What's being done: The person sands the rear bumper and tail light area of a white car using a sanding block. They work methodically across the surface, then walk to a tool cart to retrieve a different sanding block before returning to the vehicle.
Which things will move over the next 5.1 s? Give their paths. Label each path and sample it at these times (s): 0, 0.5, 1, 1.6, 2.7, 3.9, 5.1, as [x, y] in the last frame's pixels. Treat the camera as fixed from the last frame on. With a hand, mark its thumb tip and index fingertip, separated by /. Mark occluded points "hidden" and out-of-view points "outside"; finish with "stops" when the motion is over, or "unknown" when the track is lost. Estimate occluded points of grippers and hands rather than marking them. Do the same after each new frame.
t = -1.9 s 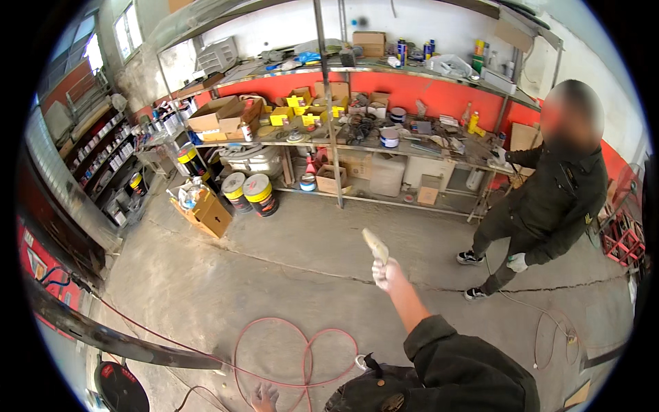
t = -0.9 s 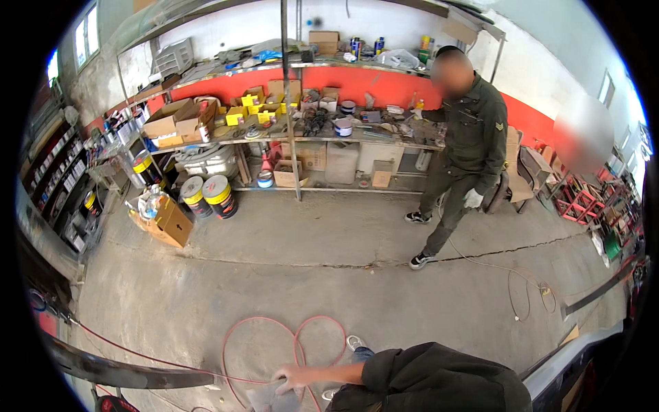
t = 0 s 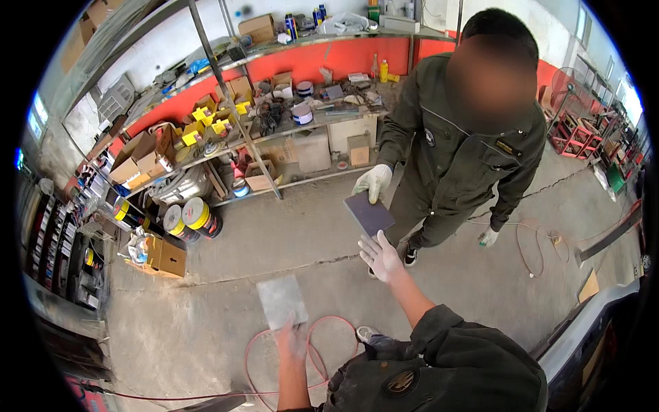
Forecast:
light gray sanding sponge: [282, 302] [304, 281] [280, 321] [274, 334] outside hidden hidden
left hand: [292, 314]/[281, 303] [316, 293]/[306, 286] [293, 332]/[281, 325] [284, 347]/[273, 339] outside unknown
right hand: [375, 234]/[369, 234] [352, 265]/[350, 263] [353, 262]/[356, 269] [367, 225]/[379, 207] [280, 401]/[292, 399] unknown

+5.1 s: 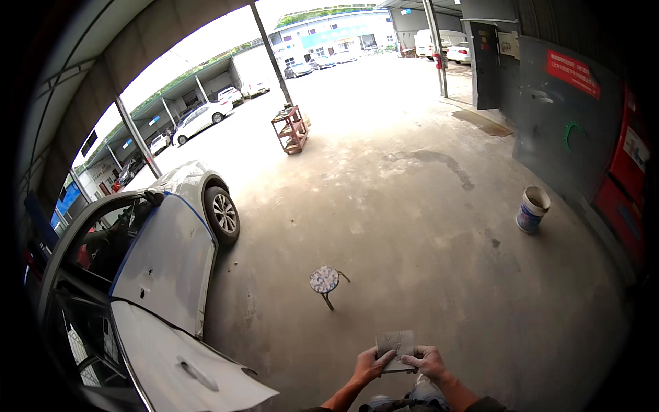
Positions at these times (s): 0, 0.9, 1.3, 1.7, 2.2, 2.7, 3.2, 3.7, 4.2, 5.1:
light gray sanding sponge: [395, 350] [354, 168] [337, 135] [328, 118] [321, 108] [312, 106] [308, 103] [300, 107] [295, 108] [318, 117]
left hand: [394, 352]/[390, 355] [348, 162]/[350, 172] [330, 130]/[331, 139] [325, 115]/[324, 121] [320, 109]/[319, 111] [311, 108]/[310, 110] [307, 104]/[305, 107] [299, 108]/[299, 110] [296, 110]/[297, 110] [318, 113]/[320, 115]
right hand: [400, 356]/[403, 359] [350, 165]/[350, 166] [335, 134]/[339, 137] [329, 114]/[330, 117] [323, 105]/[324, 107] [312, 102]/[315, 103] [310, 100]/[312, 102] [301, 105]/[303, 106] [295, 107]/[297, 108] [282, 121]/[280, 121]

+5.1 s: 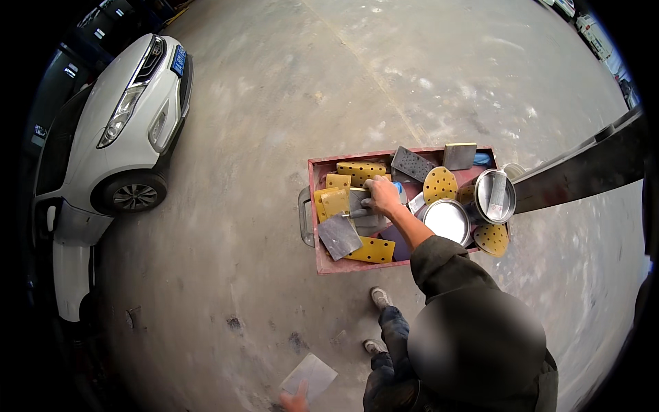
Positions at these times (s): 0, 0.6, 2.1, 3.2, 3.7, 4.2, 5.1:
light gray sanding sponge: [309, 378] [315, 368] [320, 351] [308, 362] [343, 304] [350, 247] hidden
gray sanding sponge with yellow backing: [359, 201] [380, 225] [330, 337] [315, 345] [332, 291] [354, 250] hidden
worn purple-gray sanding pad: [339, 237] [339, 237] [343, 234] [354, 236] [354, 236] hidden hidden
left hand: [302, 386]/[285, 391] [305, 372]/[295, 367] [311, 354]/[307, 347] [302, 367]/[298, 356] [301, 397]/[283, 394] outside outside
right hand: [365, 202]/[367, 188] [395, 242]/[392, 238] [350, 238]/[361, 225] [375, 259]/[379, 247] [353, 294]/[352, 287] [351, 408]/[353, 404] outside

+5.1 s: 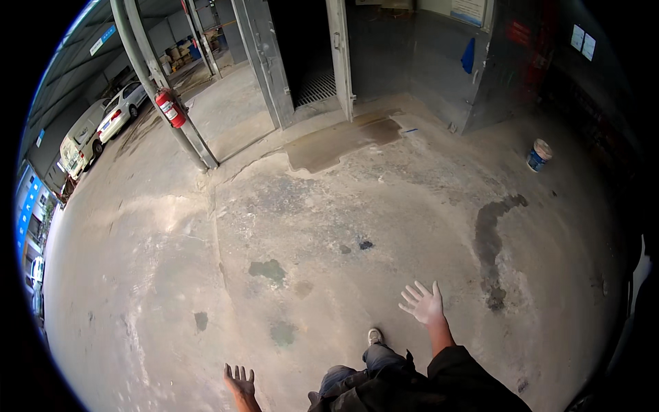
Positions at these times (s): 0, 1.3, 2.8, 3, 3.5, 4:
left hand: [226, 366]/[226, 365] [237, 136]/[236, 140] [193, 120]/[192, 124] [185, 113]/[185, 117] [168, 99]/[168, 102] [179, 104]/[180, 105]
right hand: [436, 282]/[415, 282] [289, 118]/[291, 119] [229, 77]/[230, 75] [216, 76]/[217, 74] [191, 77]/[192, 76] [197, 65]/[198, 65]

